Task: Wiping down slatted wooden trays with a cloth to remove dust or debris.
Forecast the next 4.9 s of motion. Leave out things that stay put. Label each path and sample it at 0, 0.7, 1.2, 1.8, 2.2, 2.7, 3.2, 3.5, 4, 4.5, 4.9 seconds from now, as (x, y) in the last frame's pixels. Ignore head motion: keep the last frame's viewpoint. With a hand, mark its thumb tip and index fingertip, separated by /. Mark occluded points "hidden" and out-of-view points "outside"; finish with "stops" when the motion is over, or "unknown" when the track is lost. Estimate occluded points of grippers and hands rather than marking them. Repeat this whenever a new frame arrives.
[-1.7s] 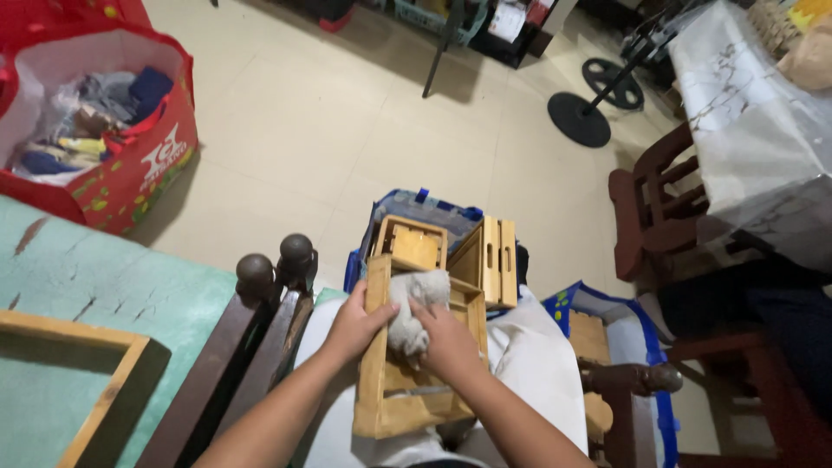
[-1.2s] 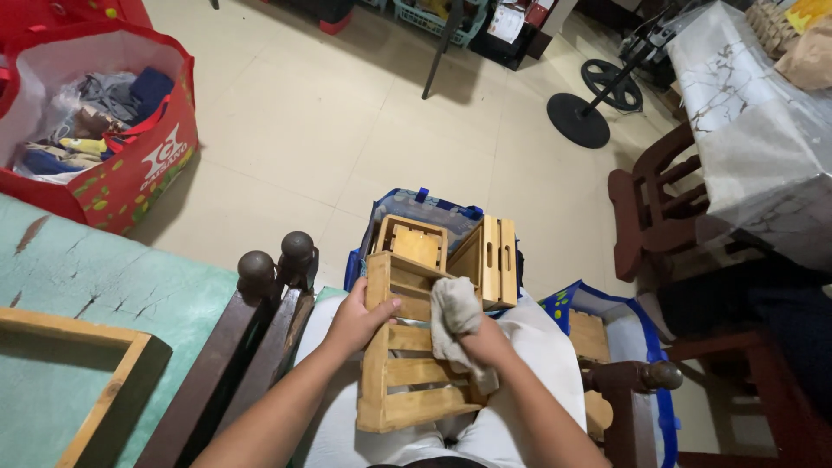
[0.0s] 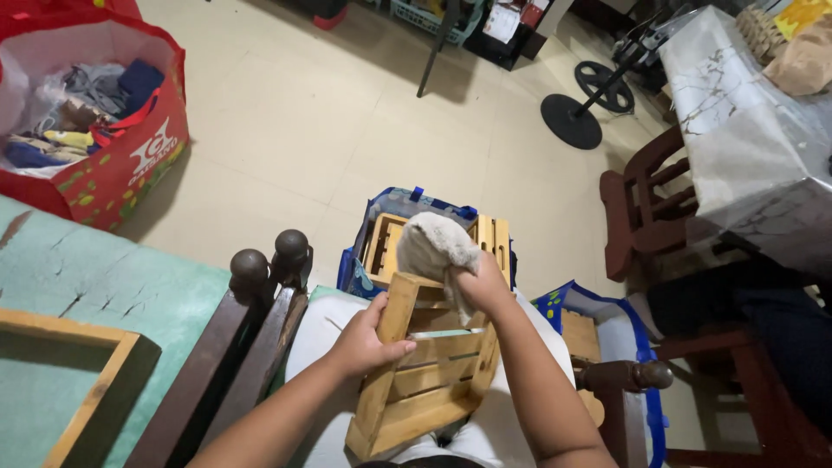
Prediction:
slatted wooden tray: (424, 364) (426, 364) (428, 359) (427, 358) (428, 356) (427, 354) (436, 327) (435, 325) (433, 281) (446, 264) (456, 289)
off-white cleaning cloth: (437, 254) (478, 257) (480, 256) (480, 253) (482, 249) (480, 249) (512, 255) (513, 256) (569, 271) (586, 220) (537, 219)
left hand: (412, 348)/(404, 299) (410, 342)/(400, 297) (400, 321)/(404, 299) (379, 292)/(406, 296) (382, 295)/(404, 297) (388, 294)/(404, 304) (414, 334)/(401, 297) (410, 338)/(402, 297) (372, 312)/(368, 272) (318, 270)/(348, 263) (309, 272)/(355, 270)
right hand: (457, 272)/(445, 248) (491, 263)/(490, 254) (493, 261)/(495, 257) (493, 258)/(496, 255) (493, 257)/(497, 256) (493, 257)/(496, 255) (520, 261)/(526, 265) (521, 260)/(525, 264) (567, 273)/(562, 276) (577, 248)/(559, 239) (575, 276)/(572, 230)

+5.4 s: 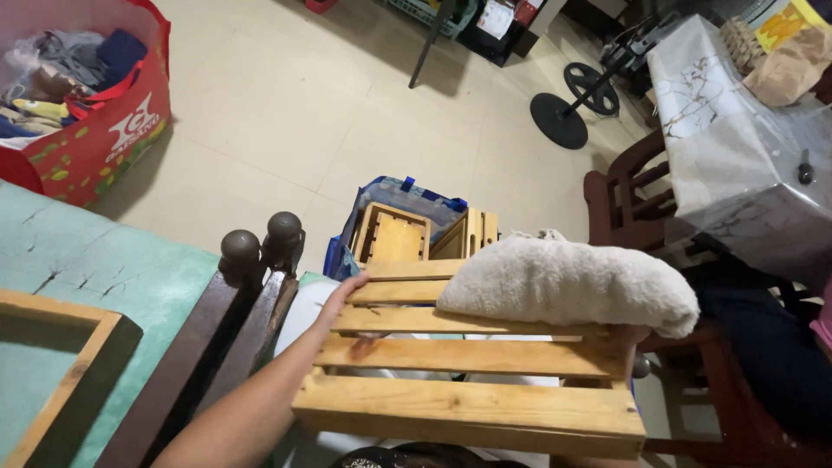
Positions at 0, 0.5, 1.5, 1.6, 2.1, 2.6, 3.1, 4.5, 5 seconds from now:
slatted wooden tray: (471, 354) (403, 316) (445, 313) (457, 335) (454, 333) (466, 333) (454, 337) stops
off-white cleaning cloth: (567, 282) (416, 339) (505, 285) (499, 289) (458, 306) (473, 299) (529, 287) (424, 292) (423, 292)
left hand: (357, 274)/(371, 275) (365, 279)/(348, 242) (347, 265)/(364, 238) (365, 269)/(379, 241) (375, 282)/(389, 281) (397, 321)/(395, 299) (376, 305)/(382, 304) stops
right hand: (542, 269)/(537, 246) (434, 339)/(429, 321) (519, 319)/(541, 279) (513, 314)/(533, 275) (470, 330)/(478, 307) (480, 322)/(494, 296) (550, 315)/(569, 294) (423, 312)/(423, 270) (423, 307)/(431, 250)

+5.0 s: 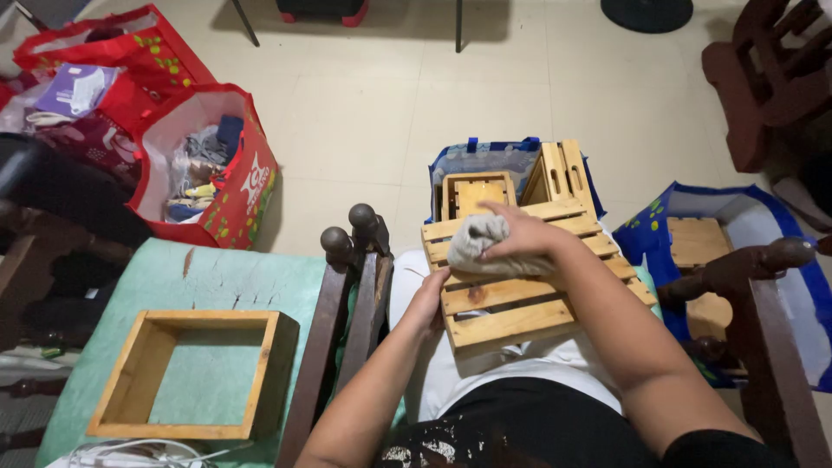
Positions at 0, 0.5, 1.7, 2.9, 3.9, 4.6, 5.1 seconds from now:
off-white cleaning cloth: (481, 247) (479, 247) (567, 197) (547, 191) (614, 193) (615, 193) (600, 193)
right hand: (484, 261)/(477, 207) (484, 266)/(473, 212) (556, 201)/(571, 196) (539, 187)/(553, 185) (628, 169)/(610, 164) (628, 168)/(612, 164) (609, 170)/(601, 175)

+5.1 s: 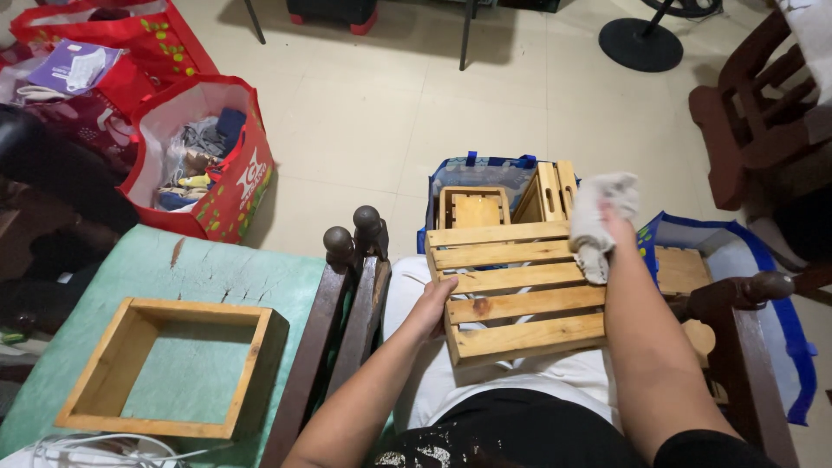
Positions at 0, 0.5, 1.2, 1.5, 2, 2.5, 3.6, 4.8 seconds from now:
slatted wooden tray: (532, 290) (530, 290) (529, 284) (524, 275) (530, 278) (530, 278) (537, 278) (531, 283)
off-white cleaning cloth: (599, 218) (459, 267) (471, 270) (461, 264) (448, 274) (455, 258) (470, 253) (561, 238)
left hand: (452, 278)/(455, 279) (428, 267)/(462, 280) (440, 276)/(455, 279) (435, 269)/(452, 266) (445, 277)/(442, 270) (434, 263)/(454, 269) (445, 262)/(452, 269) (461, 275)/(450, 276)
right hand: (609, 197)/(601, 201) (468, 264)/(459, 254) (485, 226)/(472, 229) (465, 227)/(456, 221) (437, 287)/(439, 242) (452, 260)/(439, 236) (468, 257)/(458, 233) (567, 241)/(574, 213)

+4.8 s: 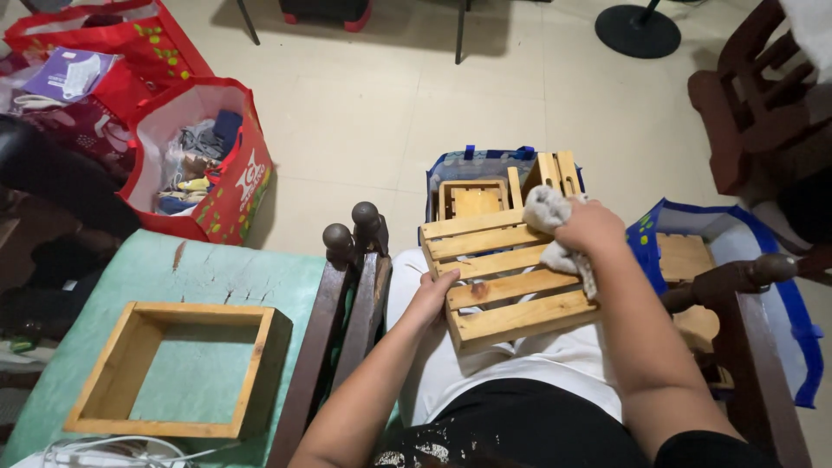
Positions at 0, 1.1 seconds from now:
off-white cleaning cloth: (554, 229) (469, 284)
left hand: (456, 270)/(445, 271) (424, 258)/(458, 265)
right hand: (561, 231)/(567, 203) (507, 304)/(477, 265)

